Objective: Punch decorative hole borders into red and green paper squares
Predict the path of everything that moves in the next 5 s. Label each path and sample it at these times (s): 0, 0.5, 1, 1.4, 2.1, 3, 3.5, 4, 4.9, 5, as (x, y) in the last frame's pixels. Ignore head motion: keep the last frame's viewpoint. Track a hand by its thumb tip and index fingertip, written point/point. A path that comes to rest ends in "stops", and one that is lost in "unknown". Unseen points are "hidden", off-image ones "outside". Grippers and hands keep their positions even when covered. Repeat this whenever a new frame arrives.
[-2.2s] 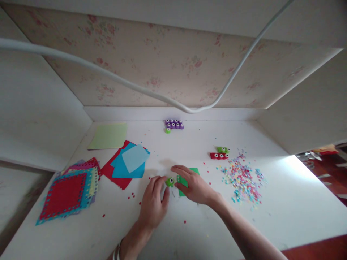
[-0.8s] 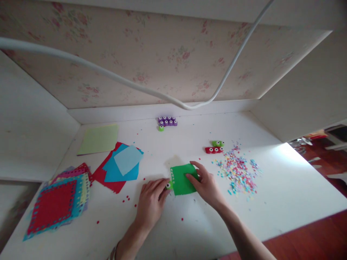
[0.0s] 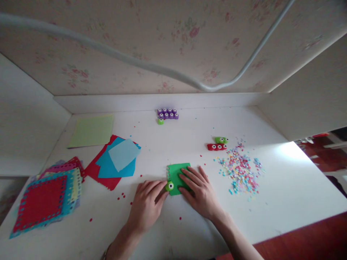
lime green craft punch: (170, 186) (170, 185) (170, 185) (170, 185) hidden (162, 194) (185, 173) (215, 139) stops
left hand: (167, 192)/(168, 183) (166, 191)/(169, 182) (167, 191)/(169, 182) (172, 185)/(172, 182) (172, 180)/(170, 184) (160, 198)/(161, 184) (167, 194)/(165, 180) stops
right hand: (183, 188)/(179, 176) (182, 188)/(179, 175) (182, 188)/(179, 175) (182, 188)/(179, 177) (183, 189)/(179, 176) (182, 193)/(177, 181) (190, 173)/(186, 171) (219, 138)/(217, 137) (167, 126)/(166, 120) (161, 122)/(160, 117)

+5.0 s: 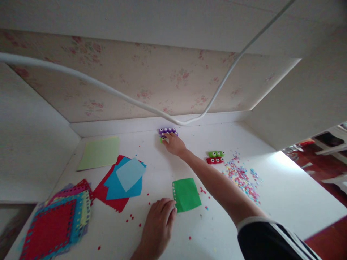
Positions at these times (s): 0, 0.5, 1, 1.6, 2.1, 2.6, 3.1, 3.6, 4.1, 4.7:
green paper square: (187, 195) (187, 195) (187, 195) (190, 194) (190, 192) (186, 189) stops
lime green craft punch: (162, 140) (160, 163) (168, 197) (169, 198) (169, 199) stops
left hand: (173, 210)/(177, 205) (163, 200)/(166, 196) (168, 202)/(167, 192) (170, 203)/(169, 192) stops
right hand: (164, 141)/(163, 136) (162, 162)/(157, 158) (180, 191)/(177, 175) (193, 188)/(194, 176) (194, 183)/(196, 173) (189, 181)/(192, 172) stops

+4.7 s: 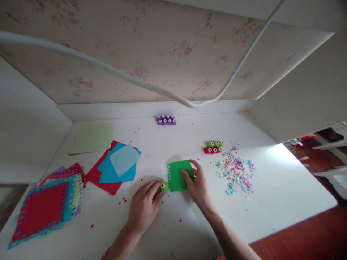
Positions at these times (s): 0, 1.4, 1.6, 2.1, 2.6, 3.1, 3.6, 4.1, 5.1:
lime green craft punch: (165, 186) (166, 188) (165, 189) (166, 189) (166, 187) (166, 188) (166, 191) (165, 194) (200, 161)
left hand: (163, 191)/(163, 182) (165, 193)/(164, 182) (164, 195)/(164, 184) (165, 196)/(166, 187) (164, 195)/(166, 187) (167, 196)/(165, 184) (170, 185)/(167, 190) (162, 185)/(160, 187) (164, 195)/(166, 189)
right hand: (184, 170)/(189, 161) (182, 183)/(181, 170) (181, 188)/(177, 178) (179, 190)/(177, 180) (179, 190)/(177, 180) (179, 190)/(177, 180) (180, 191)/(177, 181) (180, 192)/(178, 182) (200, 162)/(198, 158)

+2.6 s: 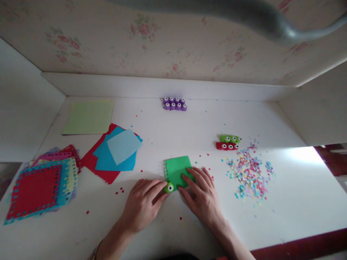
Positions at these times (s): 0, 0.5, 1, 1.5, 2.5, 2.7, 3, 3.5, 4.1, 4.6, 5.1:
green paper square: (178, 172) (178, 173) (179, 174) (179, 178) (180, 177) (180, 177) (180, 177) (180, 177) (180, 177) (183, 175) (191, 166)
lime green craft punch: (169, 188) (169, 189) (167, 193) (166, 195) (218, 165) (228, 141) (221, 140) (225, 143) stops
purple craft punch: (184, 108) (184, 108) (184, 108) (184, 108) (184, 108) (184, 108) (184, 108) (184, 108) (180, 153) (173, 185) (167, 182)
left hand: (166, 193)/(168, 184) (168, 195)/(168, 181) (173, 182)/(169, 187) (164, 182)/(161, 183) (165, 195)/(169, 188) (164, 191)/(167, 188) (163, 191)/(166, 188) (161, 189)/(165, 186) (161, 188)/(172, 180) (170, 195)/(172, 179) (166, 189)/(166, 179)
right hand: (183, 188)/(182, 177) (183, 189)/(182, 177) (184, 190)/(182, 179) (183, 191)/(183, 180) (215, 164)/(212, 157) (229, 138)/(226, 136) (221, 138)/(221, 136) (185, 115)/(185, 103) (182, 154)/(178, 144) (185, 180)/(183, 163) (195, 172)/(197, 156)

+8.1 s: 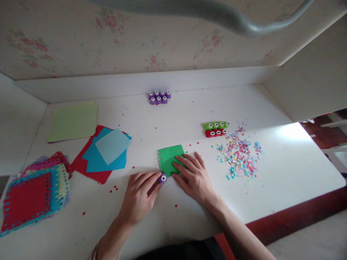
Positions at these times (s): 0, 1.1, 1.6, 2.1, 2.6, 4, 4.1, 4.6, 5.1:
green paper square: (172, 160) (172, 160) (173, 164) (171, 165) (171, 165) (171, 165) (171, 165) (161, 165) (164, 165)
purple craft punch: (162, 178) (158, 176) (156, 176) (139, 184) (164, 184) (223, 119) stops
purple craft punch: (164, 100) (164, 100) (164, 100) (164, 100) (164, 100) (164, 100) (164, 100) (173, 116) (187, 155)
left hand: (160, 183)/(162, 174) (166, 174)/(162, 178) (157, 174)/(156, 175) (141, 188)/(140, 177) (163, 193)/(162, 176) (159, 183)/(167, 173) (160, 184)/(167, 175) (153, 166)/(145, 153) (153, 164)/(154, 157)
right hand: (175, 175)/(172, 165) (176, 176)/(174, 166) (176, 177)/(174, 167) (176, 177)/(173, 167) (165, 196)/(155, 186) (196, 111)/(189, 107) (180, 110)/(173, 104) (171, 115)/(169, 115) (188, 160)/(187, 152)

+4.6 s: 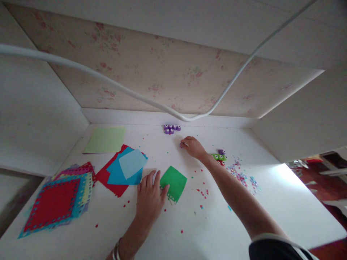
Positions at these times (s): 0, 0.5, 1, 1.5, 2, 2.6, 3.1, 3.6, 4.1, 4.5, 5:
purple craft punch: (183, 144) (195, 178) (195, 186) (193, 187) (191, 187) (190, 187) (189, 187) (188, 189) stops
left hand: (166, 184)/(160, 172) (165, 183)/(167, 176) (164, 184)/(164, 179) (172, 183)/(168, 189) (172, 184)/(170, 189) (172, 184)/(169, 190) (172, 184)/(169, 190) (172, 184)/(170, 188) (176, 188)/(167, 174) (174, 191)/(177, 183) (175, 191)/(177, 184)
right hand: (182, 144)/(180, 143) (196, 181)/(195, 175) (197, 191)/(194, 183) (196, 189)/(193, 181) (193, 189)/(191, 182) (193, 188)/(190, 181) (190, 189)/(188, 182) (188, 193)/(184, 188) (192, 187)/(188, 184) (187, 184)/(182, 179) (187, 185)/(182, 180)

